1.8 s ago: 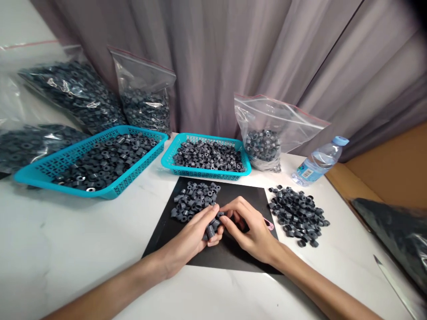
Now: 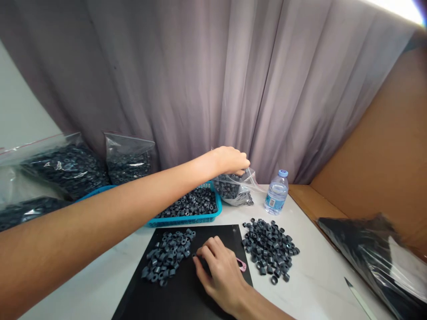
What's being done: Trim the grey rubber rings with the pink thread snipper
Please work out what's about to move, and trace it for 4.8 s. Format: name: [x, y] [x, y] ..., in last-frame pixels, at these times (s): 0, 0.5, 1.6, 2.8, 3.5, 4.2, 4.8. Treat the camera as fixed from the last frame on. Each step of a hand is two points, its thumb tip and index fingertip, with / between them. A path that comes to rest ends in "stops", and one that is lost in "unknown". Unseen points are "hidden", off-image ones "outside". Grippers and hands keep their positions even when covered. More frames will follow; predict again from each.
pink thread snipper: [241, 264] [241, 264] [241, 264] [241, 264] [234, 258] [234, 257] [226, 271]
grey rubber ring: [195, 255] [197, 254] [209, 243] [217, 276] [216, 274] [209, 268] [210, 271]
left hand: [241, 172]/[238, 171] [243, 170]/[241, 170] [220, 186]/[223, 187] [212, 283]/[218, 275] [213, 277]/[218, 272] [208, 268]/[213, 262] [209, 270]/[214, 265]
right hand: [198, 259]/[198, 261] [200, 257]/[200, 259] [212, 248]/[211, 253] [223, 284]/[217, 286] [229, 265]/[230, 247] [238, 263]/[233, 262] [236, 281]/[223, 257]

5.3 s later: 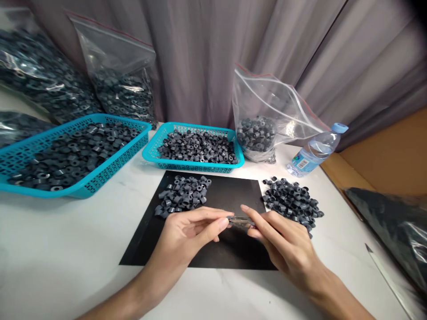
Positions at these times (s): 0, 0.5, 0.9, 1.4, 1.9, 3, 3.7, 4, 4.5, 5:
pink thread snipper: [244, 222] [245, 222] [245, 223] [247, 225] [249, 225] [247, 225] [249, 227] [254, 224] [247, 225] [250, 202]
grey rubber ring: [229, 222] [230, 223] [232, 224] [235, 226] [231, 220] [234, 227] [236, 230] [233, 225] [233, 227] [228, 218]
left hand: [228, 220]/[234, 216] [228, 221]/[234, 221] [228, 223]/[235, 219] [231, 224]/[236, 232] [229, 219]/[236, 216] [231, 224]/[238, 227] [233, 228]/[237, 235] [231, 224]/[235, 228] [233, 226]/[238, 225] [226, 216]/[231, 216]
right hand: [254, 231]/[245, 207] [254, 229]/[246, 206] [256, 229]/[248, 207] [257, 230]/[252, 210] [260, 229]/[253, 207] [257, 228]/[250, 208] [258, 228]/[248, 209] [265, 227]/[255, 205] [259, 229]/[249, 206] [255, 209]/[249, 191]

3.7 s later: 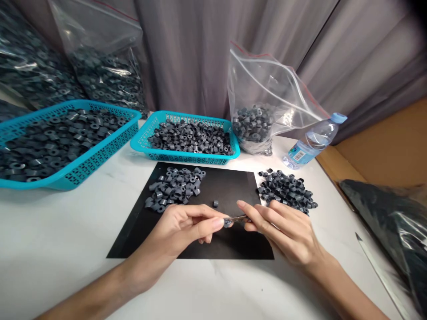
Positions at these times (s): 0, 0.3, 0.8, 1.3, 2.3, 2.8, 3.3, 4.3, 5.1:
pink thread snipper: [241, 219] [245, 215] [237, 217] [244, 193] [243, 197] stops
grey rubber ring: [228, 222] [225, 217] [225, 220] [220, 210] [209, 198] hidden hidden hidden hidden
left hand: [224, 221]/[229, 227] [223, 216]/[227, 220] [224, 218]/[230, 218] [218, 209]/[223, 208] [209, 203]/[209, 194] [262, 50]/[260, 63] [258, 64]/[272, 60] [190, 194]/[191, 184] [188, 193]/[191, 194]
right hand: [251, 220]/[240, 200] [257, 219]/[248, 196] [252, 221]/[241, 198] [249, 201]/[243, 183] [218, 231]/[207, 211] [233, 210]/[231, 216] [234, 210]/[229, 215] [237, 213]/[226, 206] [233, 220]/[223, 213]

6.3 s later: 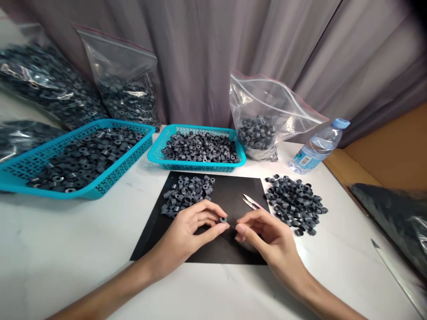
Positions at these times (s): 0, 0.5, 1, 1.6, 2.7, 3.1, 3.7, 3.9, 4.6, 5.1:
pink thread snipper: [253, 204] [253, 204] [253, 204] [253, 204] [253, 204] [254, 204] [248, 228] stops
grey rubber ring: [237, 226] [236, 228] [239, 227] [237, 225] [212, 251] stops
grey rubber ring: [222, 220] [225, 224] [225, 222] [228, 222] [229, 219] [228, 219] [228, 220] [228, 221] [229, 224] [229, 224]
left hand: [228, 226]/[226, 219] [226, 228]/[229, 224] [227, 229]/[232, 219] [230, 229]/[230, 220] [227, 221]/[234, 214] [225, 219]/[236, 214] [227, 224]/[234, 215] [228, 227]/[236, 218] [229, 231]/[237, 219] [231, 232]/[239, 221]
right hand: [239, 228]/[240, 228] [238, 235]/[238, 223] [240, 232]/[240, 225] [243, 231]/[240, 221] [246, 223]/[243, 211] [260, 210]/[255, 210] [252, 233]/[239, 216] stops

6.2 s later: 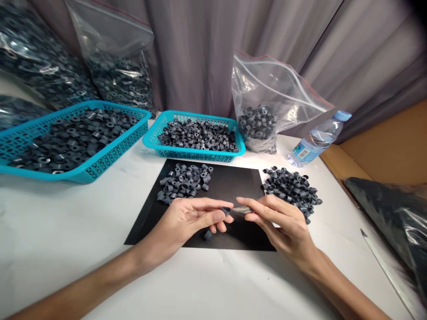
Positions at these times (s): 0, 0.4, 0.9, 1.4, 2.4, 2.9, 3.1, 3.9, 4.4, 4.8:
pink thread snipper: [246, 211] [249, 196] [241, 195] [253, 198] stops
grey rubber ring: [207, 235] [207, 235] [207, 235] [207, 235] [229, 217] [227, 219] [228, 219] stops
grey rubber ring: [225, 211] [222, 210] [218, 206] [205, 202] [222, 208] [220, 208] [222, 209] [220, 211] [221, 213] [223, 214]
left hand: [227, 215]/[234, 208] [224, 213]/[232, 206] [222, 211]/[225, 204] [211, 209]/[207, 200] [227, 209]/[223, 210] [226, 210]/[221, 211] [227, 212]/[222, 213] [227, 216]/[222, 209] [229, 220]/[226, 210] [229, 222]/[229, 209]
right hand: [251, 216]/[238, 198] [251, 204]/[242, 187] [243, 200]/[240, 187] [215, 242]/[209, 217] [229, 225]/[225, 211] [232, 226]/[226, 214] [234, 224]/[226, 213] [234, 221]/[231, 217] [235, 220]/[232, 214] [237, 220]/[234, 216]

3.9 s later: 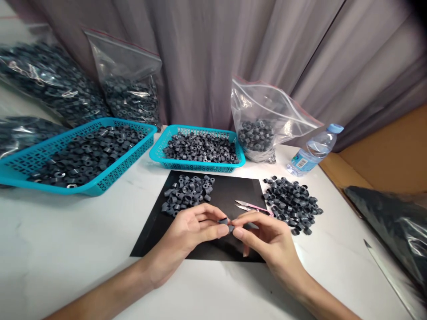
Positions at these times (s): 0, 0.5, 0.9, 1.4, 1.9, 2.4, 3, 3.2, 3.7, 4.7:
pink thread snipper: [254, 208] [254, 208] [254, 208] [255, 209] [257, 203] [242, 222] [238, 222] [239, 219] [239, 221] [246, 218]
grey rubber ring: [232, 228] [233, 229] [234, 229] [229, 222] [225, 225] [221, 215] [223, 215] [225, 216] [225, 216] [225, 221]
left hand: [230, 226]/[225, 219] [232, 230]/[229, 221] [232, 233]/[232, 220] [228, 225]/[235, 213] [225, 222]/[230, 221] [222, 217]/[222, 210] [225, 218]/[224, 211] [226, 218]/[224, 210] [226, 219]/[225, 212] [223, 219]/[224, 214]
right hand: [237, 231]/[234, 227] [238, 230]/[236, 225] [240, 230]/[237, 226] [251, 208]/[252, 195] [261, 201]/[259, 212] [246, 233]/[236, 212] [246, 234]/[236, 214] [247, 231]/[238, 210] [246, 232]/[238, 208] [254, 228]/[246, 208]

